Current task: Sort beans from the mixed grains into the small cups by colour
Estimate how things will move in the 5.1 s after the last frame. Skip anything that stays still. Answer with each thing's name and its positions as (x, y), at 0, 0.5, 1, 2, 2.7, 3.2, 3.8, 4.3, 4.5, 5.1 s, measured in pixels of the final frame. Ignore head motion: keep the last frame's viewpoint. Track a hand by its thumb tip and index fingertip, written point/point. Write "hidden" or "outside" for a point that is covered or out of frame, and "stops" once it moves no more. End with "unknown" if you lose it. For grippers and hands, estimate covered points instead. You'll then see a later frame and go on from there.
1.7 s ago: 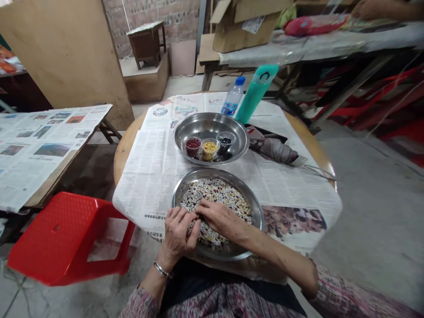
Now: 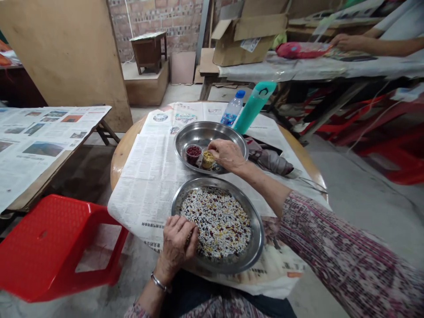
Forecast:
left hand: (195, 228)/(197, 231) (194, 226)/(198, 228) (196, 228)/(199, 228) (215, 212)/(221, 212) (226, 217)/(232, 215) (238, 225)/(243, 224) (234, 227)/(236, 225) (219, 240)/(224, 215) (215, 215)/(224, 215) (213, 222)/(221, 222)
right hand: (210, 149)/(207, 151) (210, 243)/(214, 249) (206, 207)/(201, 207) (250, 220)/(240, 213) (252, 222)/(245, 216) (259, 221)/(252, 209) (256, 221)/(249, 209) stops

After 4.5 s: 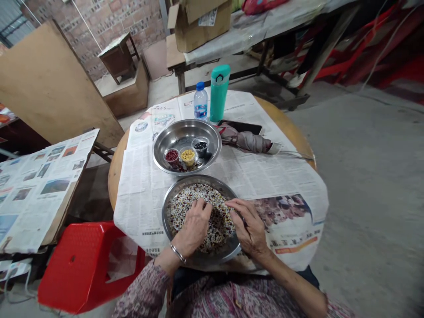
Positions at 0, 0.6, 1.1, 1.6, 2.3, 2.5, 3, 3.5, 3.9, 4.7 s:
left hand: (203, 213)/(212, 211) (202, 221)/(210, 218) (191, 211)/(195, 208) (206, 215)/(214, 212) (181, 229)/(193, 220) (183, 226)/(192, 220) (183, 225)/(190, 218) (184, 225)/(190, 218) (183, 225)/(191, 219) (188, 226)/(194, 227)
right hand: (233, 212)/(225, 205) (233, 213)/(225, 205) (233, 212)/(225, 204) (232, 212)/(224, 206) (203, 223)/(191, 224) (198, 199)/(191, 197) (200, 236)/(195, 239) (198, 223)/(193, 222) (208, 199)/(198, 200) (200, 145)/(199, 147)

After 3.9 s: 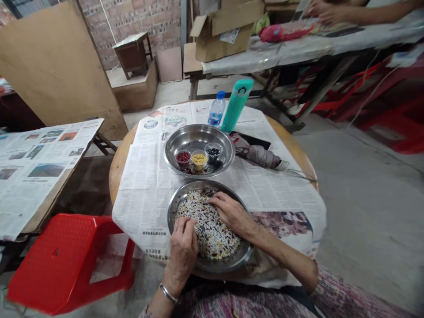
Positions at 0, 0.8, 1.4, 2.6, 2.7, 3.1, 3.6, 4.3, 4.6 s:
left hand: (191, 227)/(199, 222) (193, 229)/(199, 231) (188, 229)/(198, 224) (186, 229)/(193, 217) (186, 229)/(193, 218) (186, 229)/(193, 218) (194, 228)/(199, 220) (231, 223)/(239, 211) (206, 205)/(212, 206)
right hand: (216, 204)/(205, 204) (213, 150)/(211, 151) (210, 192)/(211, 196) (219, 248)/(218, 252) (218, 247)/(216, 252) (194, 205)/(191, 195) (223, 217)/(213, 212) (244, 229)/(234, 220) (243, 229)/(233, 219)

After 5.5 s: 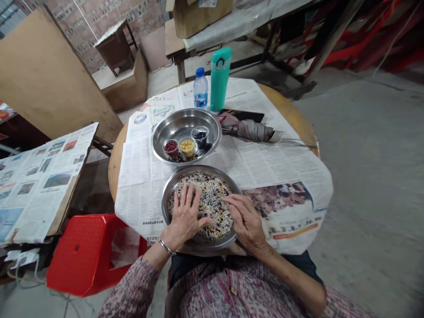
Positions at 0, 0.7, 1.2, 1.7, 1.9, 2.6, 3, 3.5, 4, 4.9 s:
left hand: (213, 220)/(200, 189) (208, 205)/(197, 181) (226, 216)/(220, 188) (218, 238)/(210, 214) (205, 227)/(205, 222) (201, 227)/(202, 230) (195, 229)/(200, 224) (189, 232)/(195, 227) (188, 234)/(191, 228) (190, 231)/(194, 226)
right hand: (231, 208)/(221, 200) (234, 208)/(224, 196) (234, 208)/(224, 197) (214, 192)/(210, 189) (185, 156)/(184, 158) (167, 146)/(169, 150) (171, 165)/(172, 167) (191, 201)/(190, 203) (183, 228)/(179, 225) (209, 207)/(204, 207)

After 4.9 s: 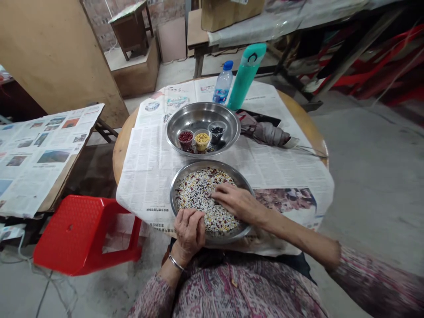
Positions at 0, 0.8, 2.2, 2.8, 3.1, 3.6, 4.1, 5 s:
left hand: (199, 219)/(205, 215) (199, 218)/(205, 214) (204, 220)/(209, 218) (204, 220)/(209, 218) (205, 219)/(208, 218) (203, 218)/(207, 219) (198, 217)/(201, 215) (231, 221)/(232, 216)
right hand: (218, 200)/(211, 200) (220, 188)/(214, 186) (208, 137)/(204, 138) (202, 134)/(199, 135) (211, 203)/(209, 206) (210, 193)/(206, 191) (190, 193)/(189, 193) (234, 199)/(218, 193)

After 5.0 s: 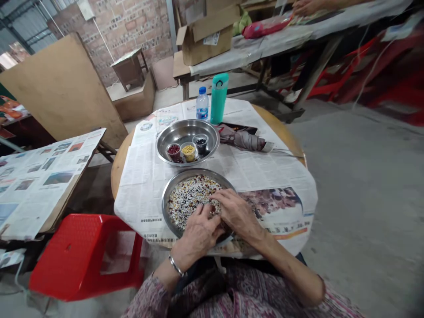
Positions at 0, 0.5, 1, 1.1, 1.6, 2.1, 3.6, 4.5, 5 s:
left hand: (221, 226)/(221, 221) (192, 202)/(194, 197) (202, 202)/(207, 200) (199, 206)/(203, 207) (198, 218)/(201, 219) (198, 218)/(201, 218) (183, 216)/(185, 207) (192, 216)/(192, 205) (203, 223)/(208, 219)
right hand: (221, 204)/(207, 199) (221, 204)/(212, 203) (211, 146)/(206, 148) (205, 139)/(202, 140) (198, 145)/(196, 145) (196, 140)/(198, 143) (178, 208)/(175, 204) (209, 197)/(207, 194) (207, 202)/(193, 197)

